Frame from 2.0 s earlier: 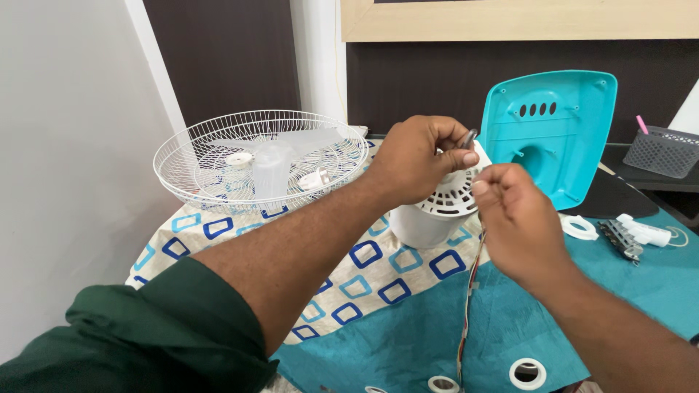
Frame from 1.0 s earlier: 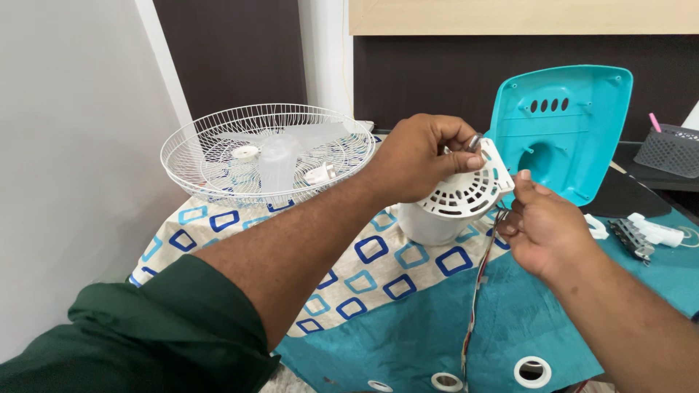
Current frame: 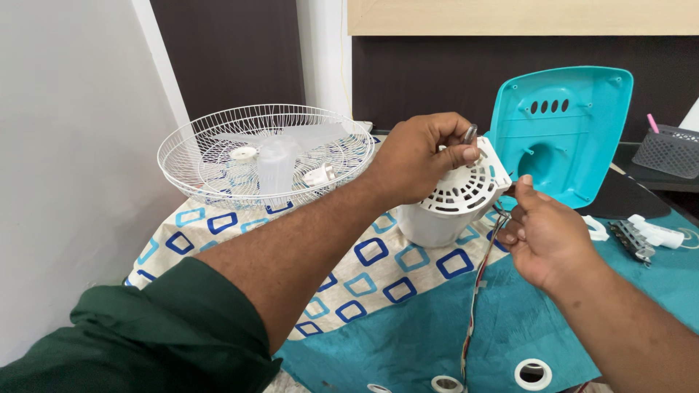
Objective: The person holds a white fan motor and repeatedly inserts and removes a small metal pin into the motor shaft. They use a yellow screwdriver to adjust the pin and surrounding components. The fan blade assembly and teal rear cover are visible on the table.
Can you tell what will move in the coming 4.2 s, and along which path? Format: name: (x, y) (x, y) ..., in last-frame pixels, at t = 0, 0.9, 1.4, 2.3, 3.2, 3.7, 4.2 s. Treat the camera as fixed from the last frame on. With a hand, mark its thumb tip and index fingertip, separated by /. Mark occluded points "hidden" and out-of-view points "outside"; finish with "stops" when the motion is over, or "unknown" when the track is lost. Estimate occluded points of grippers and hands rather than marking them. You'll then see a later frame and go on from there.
left hand: (480, 154)/(475, 149) (484, 149)/(478, 148) (488, 147)/(482, 147) (491, 143)/(486, 146) (494, 143)/(486, 144) (496, 143)/(490, 144) (491, 139)/(487, 144)
right hand: (526, 175)/(511, 193) (540, 169)/(512, 191) (537, 233)/(524, 231) (467, 193)/(474, 187) (464, 194)/(467, 191) (467, 189)/(474, 193) (471, 184)/(469, 180)

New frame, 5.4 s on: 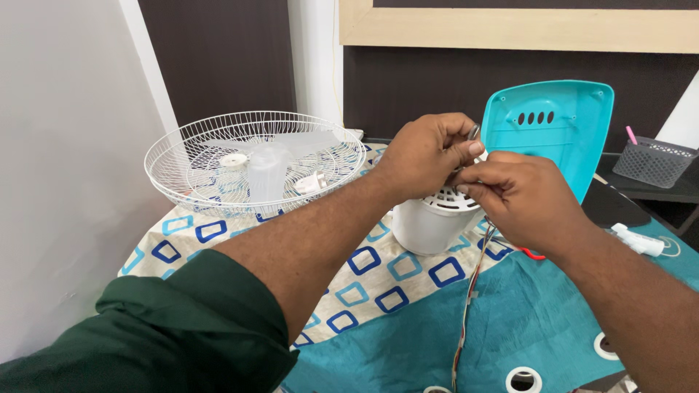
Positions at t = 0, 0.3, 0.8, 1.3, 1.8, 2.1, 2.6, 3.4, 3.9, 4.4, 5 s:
small metal screws: hidden hidden hidden hidden hidden hidden hidden hidden (545, 203) (562, 236) (573, 254)
left hand: (483, 145)/(479, 151) (481, 146)/(478, 152) (483, 147)/(480, 153) (482, 147)/(477, 151) (482, 148)/(476, 154) (479, 147)/(475, 151) (482, 146)/(476, 152) (479, 145)/(473, 152) (470, 149)/(469, 155) (470, 143)/(465, 153) (455, 119)/(452, 132)
right hand: (467, 190)/(458, 184) (467, 192)/(463, 184) (472, 199)/(462, 191) (466, 197)/(463, 183) (462, 194)/(466, 194) (461, 195)/(459, 184) (460, 193)/(467, 192) (453, 189)/(462, 191) (542, 188)/(534, 181) (557, 206)/(552, 211) (565, 223)/(564, 228)

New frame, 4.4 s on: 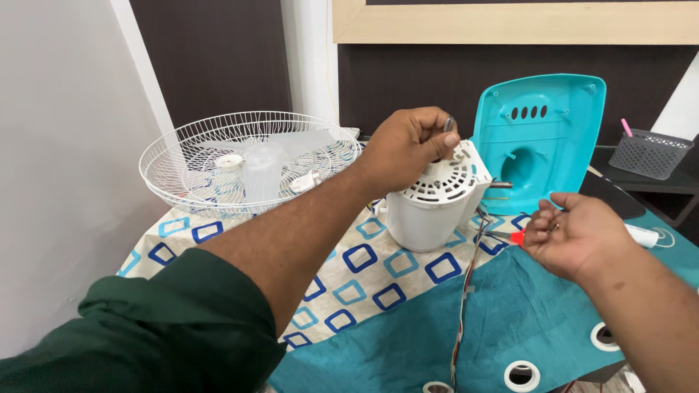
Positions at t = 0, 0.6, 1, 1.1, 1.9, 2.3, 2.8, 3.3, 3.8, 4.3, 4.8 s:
white fan motor: (434, 202) (428, 198) (376, 241) (355, 267) (303, 300) (306, 293) (294, 300) (319, 271) (415, 187) (439, 188) (439, 189)
yellow screwdriver: hidden (363, 197) (363, 197) (363, 197) (363, 197) (363, 197) (358, 186) (397, 183) (525, 167) (556, 116) (495, 98)
small metal screws: (555, 227) (566, 245) (524, 237) (505, 234) hidden hidden hidden hidden hidden hidden hidden
left hand: (460, 137)/(456, 148) (445, 114)/(442, 127) (382, 152)/(382, 169) (365, 174)/(363, 192) (310, 224)/(309, 238) (313, 220)/(312, 232) (304, 225)/(302, 237) (330, 191)/(329, 207) (425, 100)/(424, 114) (458, 113)/(457, 124) (463, 115)/(458, 127)
right hand: (550, 198)/(545, 203) (558, 215)/(557, 219) (513, 213)/(511, 216) (497, 212)/(494, 216) (438, 212)/(435, 211) (393, 194)/(399, 202) (362, 199)/(387, 202) (403, 178)/(405, 188) (528, 158)/(520, 171) (551, 109)/(547, 121) (478, 111)/(520, 52)

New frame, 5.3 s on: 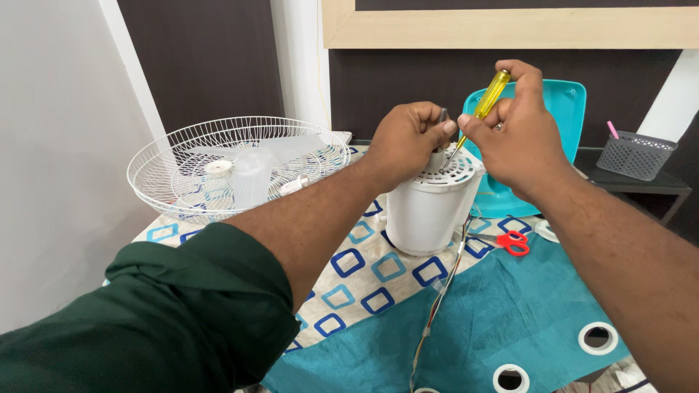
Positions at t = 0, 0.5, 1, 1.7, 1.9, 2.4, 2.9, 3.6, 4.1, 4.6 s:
yellow screwdriver: (479, 115) (552, 171) (532, 204) (545, 134) (500, 116) (469, 116) (458, 113) (440, 111) stops
right hand: (464, 122)/(502, 68) (564, 166)/(552, 170) (536, 197)/(548, 190) (544, 124)/(595, 99) (488, 115)/(533, 64) (457, 121)/(494, 57) (457, 102)/(475, 65) (459, 105)/(459, 80) (453, 107)/(462, 75) (458, 106)/(459, 73)

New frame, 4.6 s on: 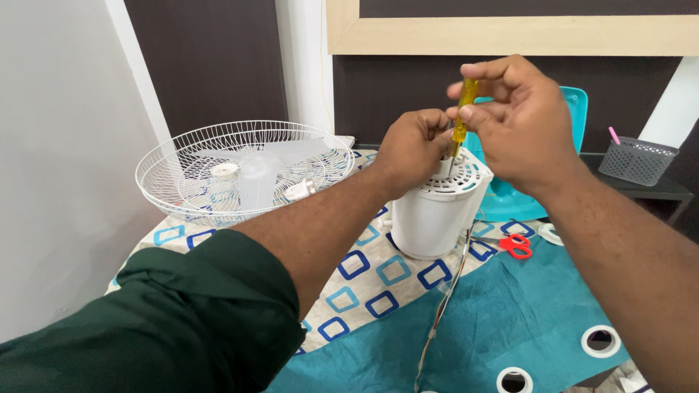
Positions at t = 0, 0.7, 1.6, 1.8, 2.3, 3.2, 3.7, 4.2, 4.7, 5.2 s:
white fan motor: (437, 206) (436, 206) (437, 206) (437, 206) (437, 205) (426, 186) (432, 197) (433, 203) stops
yellow screwdriver: (462, 122) (474, 122) (494, 116) (507, 114) (507, 143) (503, 165) (496, 190) (499, 197) (505, 210) (511, 222)
left hand: (454, 135)/(456, 143) (460, 129)/(460, 141) (459, 130)/(458, 143) (459, 129)/(458, 143) (459, 125)/(459, 138) (449, 114)/(446, 123) (457, 137)/(454, 145) (464, 146)/(457, 158) (463, 143)/(458, 156) (470, 143)/(461, 156)
right hand: (466, 112)/(468, 80) (462, 106)/(487, 78) (491, 104)/(526, 64) (508, 107)/(542, 67) (465, 158)/(460, 140) (467, 170)/(473, 183) (453, 208)/(482, 213) (453, 222)/(482, 226) (453, 225)/(467, 245) (443, 245)/(463, 242)

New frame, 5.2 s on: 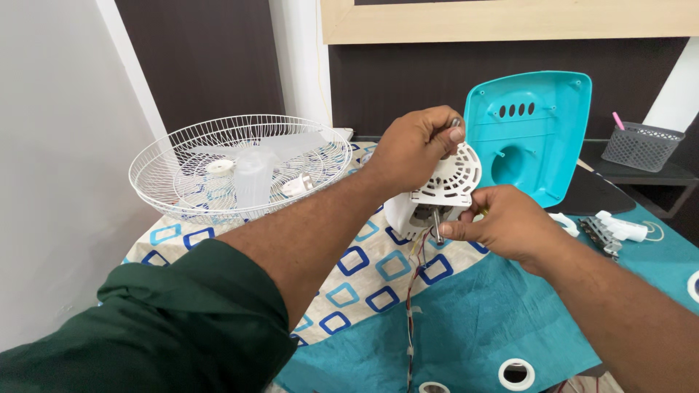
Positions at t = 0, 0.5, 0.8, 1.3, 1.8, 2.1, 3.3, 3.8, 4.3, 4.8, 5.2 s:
yellow screwdriver: (510, 209) (516, 220) (563, 216) (549, 219) (536, 222) (530, 222) hidden hidden hidden hidden hidden
right hand: (441, 234)/(461, 231) (481, 215)/(487, 218) (550, 220)/(564, 202) (532, 228)/(518, 220) (529, 228)/(529, 223) (524, 199)/(532, 195) (452, 180)/(446, 172) (455, 179)/(449, 173) (457, 185)/(451, 177) stops

